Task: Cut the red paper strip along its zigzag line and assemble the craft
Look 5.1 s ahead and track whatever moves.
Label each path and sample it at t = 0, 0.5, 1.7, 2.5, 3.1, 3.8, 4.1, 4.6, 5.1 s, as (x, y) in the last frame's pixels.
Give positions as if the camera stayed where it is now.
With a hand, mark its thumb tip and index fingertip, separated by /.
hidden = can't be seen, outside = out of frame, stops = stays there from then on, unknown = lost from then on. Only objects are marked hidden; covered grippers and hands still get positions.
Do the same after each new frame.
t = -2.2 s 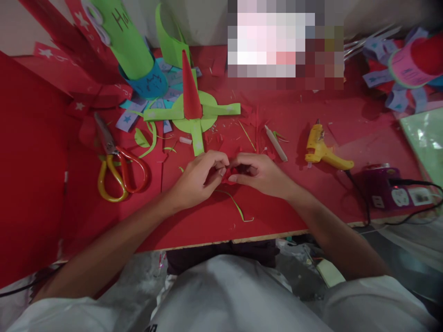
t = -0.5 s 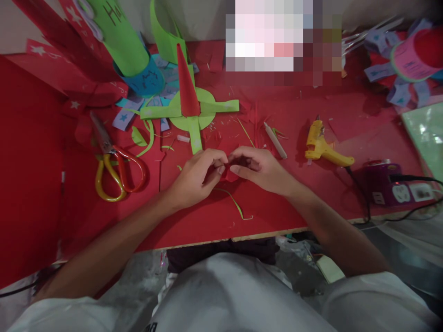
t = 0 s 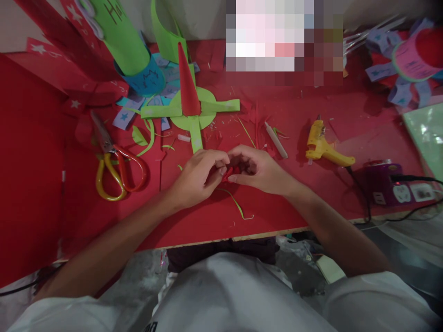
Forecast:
red zigzag paper strip: (230, 172) (228, 171) (227, 172) (230, 165) (230, 168) (230, 165) (227, 159) stops
left hand: (221, 169)/(227, 166) (223, 175)/(234, 158) (221, 177)/(238, 156) (223, 171)/(231, 149) (223, 174)/(234, 152) (223, 171)/(233, 150) (224, 166)/(230, 147) stops
right hand: (224, 181)/(225, 165) (224, 178)/(229, 164) (223, 175)/(230, 162) (238, 154)/(237, 155) (232, 165)/(232, 166) (234, 161)/(233, 155) (230, 165)/(232, 153) (231, 171)/(223, 167) (234, 167)/(233, 171)

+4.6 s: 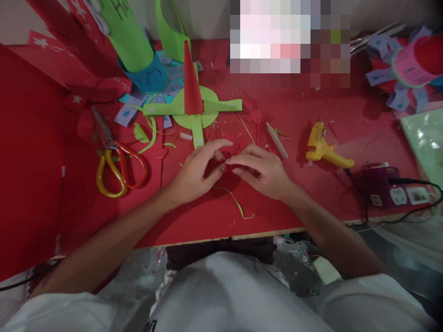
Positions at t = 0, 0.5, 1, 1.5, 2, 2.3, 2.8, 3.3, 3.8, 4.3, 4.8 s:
yellow hot glue gun: (323, 149) (323, 149) (323, 149) (319, 146) (317, 189) (273, 206) (260, 198) (259, 193) (259, 193) (260, 194) (261, 197)
left hand: (223, 165)/(233, 147) (223, 165)/(233, 146) (220, 163)/(233, 148) (223, 166)/(239, 156) stops
right hand: (233, 170)/(225, 166) (237, 166)/(235, 170) (310, 152)/(309, 137) (321, 164)/(325, 144) (301, 188)/(300, 181) (289, 195)/(272, 191) (280, 187)/(263, 184) (283, 184)/(264, 183) (281, 184)/(269, 191) (283, 187)/(273, 196) (283, 187)/(272, 193)

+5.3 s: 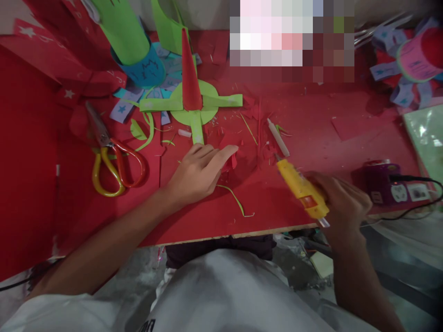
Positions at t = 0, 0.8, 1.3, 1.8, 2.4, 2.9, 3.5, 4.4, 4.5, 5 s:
red zigzag paper strip: (233, 160) (234, 160) (235, 164) (236, 163) (231, 155) (229, 156) (231, 149) (234, 136) stops
yellow hot glue gun: (303, 189) (316, 177) (324, 170) stops
left hand: (220, 163)/(236, 150) (221, 161)/(239, 150) (222, 162)/(244, 151) (224, 163)/(245, 150) (219, 157)/(235, 142) (221, 165)/(237, 139) (222, 159)/(229, 137) (209, 147)/(222, 139) (209, 148)/(223, 141) (215, 151)/(217, 142)
right hand: (310, 185)/(303, 178) (256, 163)/(251, 150) (233, 167)/(228, 162) (228, 169)/(223, 162) (234, 154)/(231, 151) (236, 162)/(228, 161) (243, 135)/(237, 135) (246, 132)/(249, 126) stops

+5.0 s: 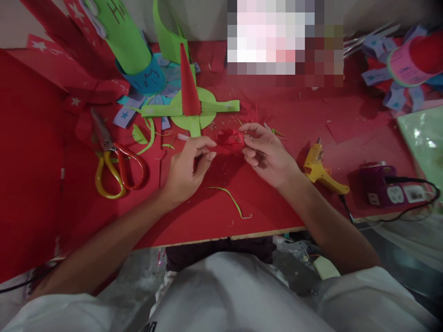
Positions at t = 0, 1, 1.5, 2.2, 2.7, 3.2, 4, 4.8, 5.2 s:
red zigzag paper strip: (230, 142) (234, 141) (233, 142) (231, 149) (230, 146) (236, 123) (224, 141) (222, 149) (217, 144)
left hand: (212, 155)/(214, 146) (214, 156)/(218, 146) (210, 149)/(219, 153) (204, 150)/(215, 150) (208, 149)/(209, 144) (201, 120)/(201, 119) (214, 138)/(212, 128) (216, 142)/(219, 139) (206, 133)/(209, 137)
right hand: (240, 137)/(244, 132) (241, 135)/(246, 130) (241, 138)/(245, 132) (235, 144)/(238, 141) (237, 142)/(238, 139) (245, 105)/(246, 107) (230, 126)/(234, 125) (221, 132)/(228, 131) (231, 118)/(228, 128)

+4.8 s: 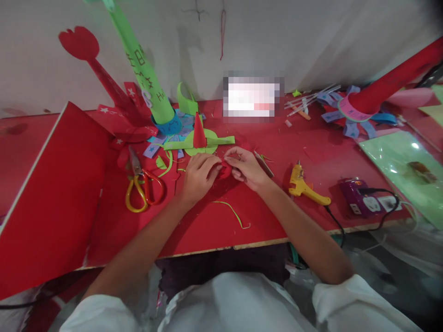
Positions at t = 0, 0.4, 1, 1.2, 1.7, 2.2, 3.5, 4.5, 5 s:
red zigzag paper strip: (224, 170) (220, 167) (217, 162) (217, 161) (218, 156) stops
left hand: (220, 165)/(222, 163) (212, 159)/(214, 162) (208, 155)/(208, 160) (200, 151)/(203, 153) (219, 163)/(213, 147) stops
right hand: (223, 158)/(227, 157) (228, 150)/(228, 155) (216, 170)/(217, 148) (217, 167)/(218, 146) (224, 167)/(219, 146) (222, 162)/(220, 153) (221, 161)/(222, 162) (225, 159)/(225, 160) (227, 152)/(225, 160)

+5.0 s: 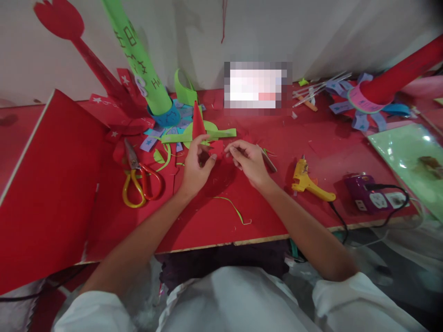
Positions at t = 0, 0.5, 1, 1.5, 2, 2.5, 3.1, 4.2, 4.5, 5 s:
red zigzag paper strip: (216, 148) (216, 148) (216, 148) (216, 148) (216, 148) (216, 147) (215, 148) (193, 100) (201, 127) (201, 133)
left hand: (220, 156)/(210, 137) (219, 155)/(210, 137) (219, 155)/(210, 137) (219, 155)/(210, 138) (220, 155)/(210, 138) (220, 156)/(211, 137) (220, 156)/(210, 138) (196, 104)/(196, 95) (194, 125)/(186, 105) (205, 133)/(193, 115)
right hand: (227, 146)/(226, 153) (223, 151)/(225, 153) (226, 147)/(227, 152) (226, 146)/(229, 150) (219, 154)/(221, 155) (222, 151)/(224, 154) (228, 145)/(232, 154) (231, 140)/(234, 155) (229, 143)/(232, 151) (215, 164)/(213, 147)

